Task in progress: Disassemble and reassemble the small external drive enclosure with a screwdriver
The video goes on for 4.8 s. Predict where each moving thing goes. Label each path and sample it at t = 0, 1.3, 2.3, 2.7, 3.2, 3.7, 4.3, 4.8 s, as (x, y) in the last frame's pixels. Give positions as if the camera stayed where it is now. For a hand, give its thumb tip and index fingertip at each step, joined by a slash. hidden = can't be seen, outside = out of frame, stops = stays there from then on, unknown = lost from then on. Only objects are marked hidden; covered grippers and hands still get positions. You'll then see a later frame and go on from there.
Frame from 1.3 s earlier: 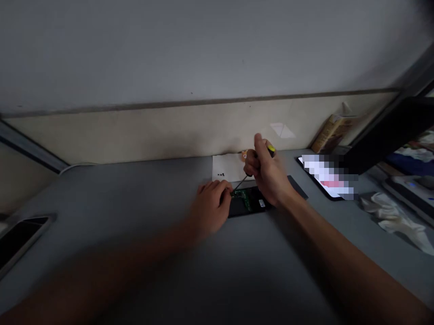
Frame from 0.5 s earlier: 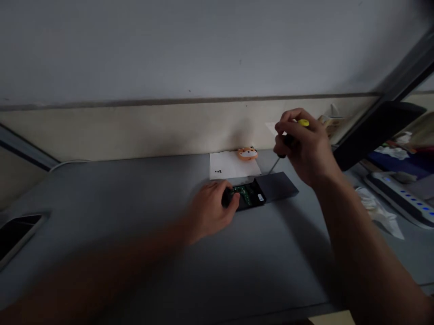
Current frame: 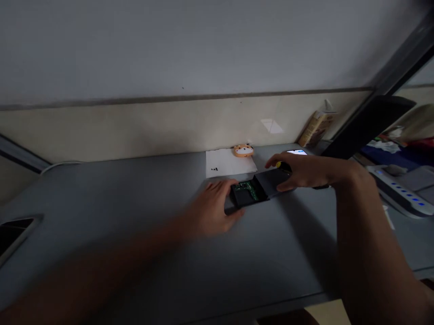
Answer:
black and yellow screwdriver: (283, 168) (266, 176) (242, 154) (239, 156) (244, 153) (259, 157) (257, 162) (260, 157)
dark gray vented enclosure cover: (273, 181) (263, 186) (253, 191) (251, 190) (248, 186) (244, 183) stops
tiny black screw: (216, 168) (216, 168) (216, 168) (216, 168) (219, 166) (233, 180) (231, 187) (232, 182)
left hand: (240, 210)/(239, 188) (242, 210)/(236, 177) (236, 192)/(232, 193) (234, 190)/(232, 192) (232, 185)/(225, 198) (215, 181)/(222, 183) (224, 192)/(230, 189) (224, 194)/(231, 193)
right hand: (277, 189)/(264, 170) (275, 200)/(253, 180) (247, 127)/(247, 151) (241, 134)/(242, 154) (252, 125)/(248, 150) (267, 125)/(268, 144) (262, 135)/(264, 148) (266, 127)/(266, 145)

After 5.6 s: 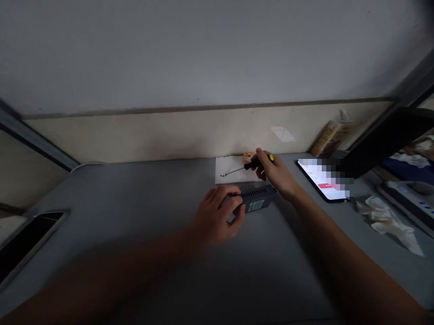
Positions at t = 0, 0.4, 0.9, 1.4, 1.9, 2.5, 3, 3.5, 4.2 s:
black and yellow screwdriver: (250, 165) (264, 158) (280, 168) (279, 169) (264, 164) (249, 166) (264, 158) (266, 157) (275, 155)
enclosure base with circuit board: (254, 202) (241, 196) (240, 197) (240, 196) (240, 196) (249, 200) (254, 200) stops
dark gray vented enclosure cover: (255, 194) (241, 188) (242, 188) (241, 188) (242, 188) (251, 194) (255, 212) (255, 214) (260, 207)
tiny black screw: (226, 174) (235, 168) (254, 187) (254, 190) hidden hidden hidden hidden hidden
tiny black screw: (223, 175) (223, 175) (223, 175) (223, 175) (223, 175) (225, 175) (235, 164) (238, 164) (245, 157)
left hand: (241, 205)/(243, 208) (221, 193)/(224, 196) (234, 202)/(249, 193) (235, 203)/(251, 192) (238, 211)/(254, 194) (237, 211)/(254, 199) (239, 197)/(238, 191) (240, 197)/(241, 189) (246, 204)/(241, 202)
right hand: (254, 144)/(251, 163) (280, 136)/(277, 151) (289, 140)/(292, 154) (289, 140)/(291, 155) (272, 143)/(271, 157) (252, 147)/(250, 163) (275, 140)/(272, 152) (277, 143)/(274, 152) (287, 141)/(287, 150)

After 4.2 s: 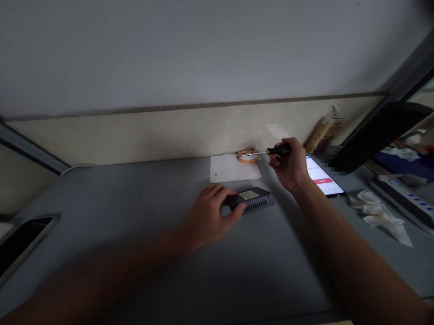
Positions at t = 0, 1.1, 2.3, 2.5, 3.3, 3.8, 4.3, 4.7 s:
black and yellow screwdriver: (269, 152) (255, 166) (238, 166) (242, 163) (267, 163) (269, 162) (272, 160) (273, 159)
enclosure base with circuit board: (250, 197) (243, 193) (244, 195) (244, 194) (231, 188) stops
dark gray vented enclosure cover: (255, 205) (243, 198) (245, 199) (246, 198) (232, 190) stops
tiny black screw: (239, 155) (226, 187) hidden hidden hidden hidden hidden hidden
tiny black screw: (216, 174) (216, 174) (216, 174) (217, 171) (238, 178) (239, 178) hidden hidden
left hand: (240, 202)/(236, 200) (216, 188)/(225, 187) (231, 218)/(246, 215) (230, 211)/(250, 200) (226, 200)/(238, 179) (225, 201)/(241, 181) (223, 201)/(243, 181) (219, 195)/(227, 174)
right hand: (280, 138)/(281, 147) (263, 146)/(263, 154) (239, 148)/(240, 163) (245, 144)/(244, 160) (278, 145)/(281, 151) (280, 144)/(284, 152) (285, 141)/(288, 151) (286, 141)/(289, 148)

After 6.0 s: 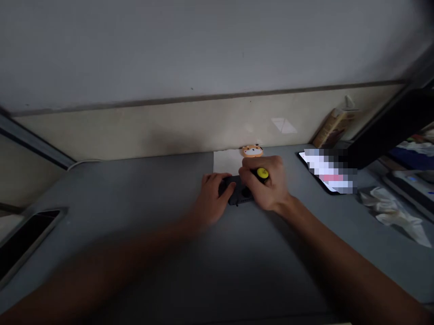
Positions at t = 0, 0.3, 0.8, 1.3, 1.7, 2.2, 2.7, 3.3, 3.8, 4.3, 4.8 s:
black and yellow screwdriver: (250, 188) (253, 186) (252, 188) (257, 183) (269, 167) (269, 166) (275, 164) (275, 164) (278, 162) (269, 168) (279, 172)
enclosure base with circuit board: (240, 191) (243, 191) (242, 191) (247, 190) (246, 189) (246, 189) (246, 189) (246, 189) (251, 194) (233, 207) (229, 204)
dark gray vented enclosure cover: (240, 190) (243, 189) (242, 189) (247, 188) (246, 187) (246, 187) (246, 187) (246, 187) (251, 193) (233, 206) (229, 203)
left hand: (232, 184)/(233, 181) (229, 182)/(232, 176) (221, 185)/(231, 178) (231, 190)/(238, 193) (239, 189)/(242, 194) (233, 177)/(237, 184) (227, 162)/(230, 162) (221, 161)/(222, 164) (251, 188)/(245, 182) (240, 189)/(248, 184) (238, 181)/(248, 186)
right hand: (244, 171)/(260, 185) (249, 165)/(261, 183) (248, 167)/(262, 184) (256, 158)/(261, 177) (282, 140)/(278, 156) (278, 144)/(277, 156) (285, 145)/(283, 154) (288, 144)/(286, 154) (293, 142)/(287, 154) (272, 148)/(271, 162) (268, 149)/(278, 163)

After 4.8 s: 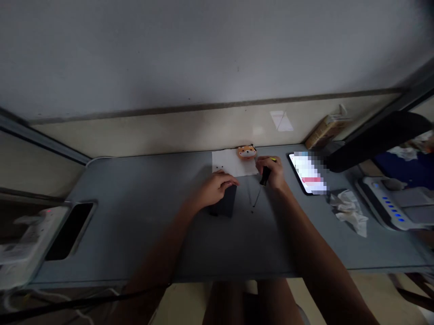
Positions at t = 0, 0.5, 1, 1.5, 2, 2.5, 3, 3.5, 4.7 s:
black and yellow screwdriver: (263, 181) (262, 181) (264, 167) (259, 164) (261, 165) (271, 164) (279, 171) (273, 172) (265, 176)
enclosure base with circuit board: (223, 200) (225, 204) (243, 205) (243, 205) (243, 205) (245, 205) (243, 190) stops
dark gray vented enclosure cover: (223, 200) (225, 203) (243, 204) (243, 204) (243, 204) (245, 204) (243, 189) (244, 186) (256, 185)
left hand: (231, 182)/(239, 186) (236, 190)/(240, 189) (242, 185)/(243, 183) (219, 168)/(222, 168) (219, 170)/(222, 170) (244, 207)/(247, 196) (245, 202)/(248, 183) (246, 197)/(250, 181) (245, 198)/(248, 176)
right hand: (256, 160)/(264, 172) (257, 163)/(262, 174) (275, 150)/(272, 157) (270, 149)/(267, 157) (273, 149)/(269, 157) (285, 146)/(278, 157) (275, 152)/(282, 167) (278, 151)/(276, 167) (261, 157)/(263, 175)

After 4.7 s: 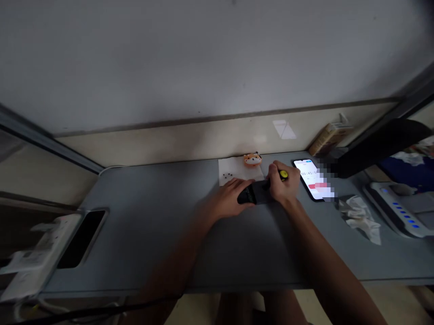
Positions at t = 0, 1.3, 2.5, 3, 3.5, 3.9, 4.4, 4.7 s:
black and yellow screwdriver: (273, 182) (261, 184) (259, 182) (250, 176) stops
dark gray vented enclosure cover: (264, 191) (286, 187) stops
left hand: (252, 206)/(255, 183) (225, 185)/(236, 189) (233, 188)/(238, 191) stops
right hand: (268, 165)/(271, 181) (258, 169)/(258, 184) (258, 170)/(259, 183) (249, 165)/(253, 168) (268, 154)/(258, 157) (264, 156)/(256, 163) (262, 157)/(259, 165) (267, 153)/(255, 163)

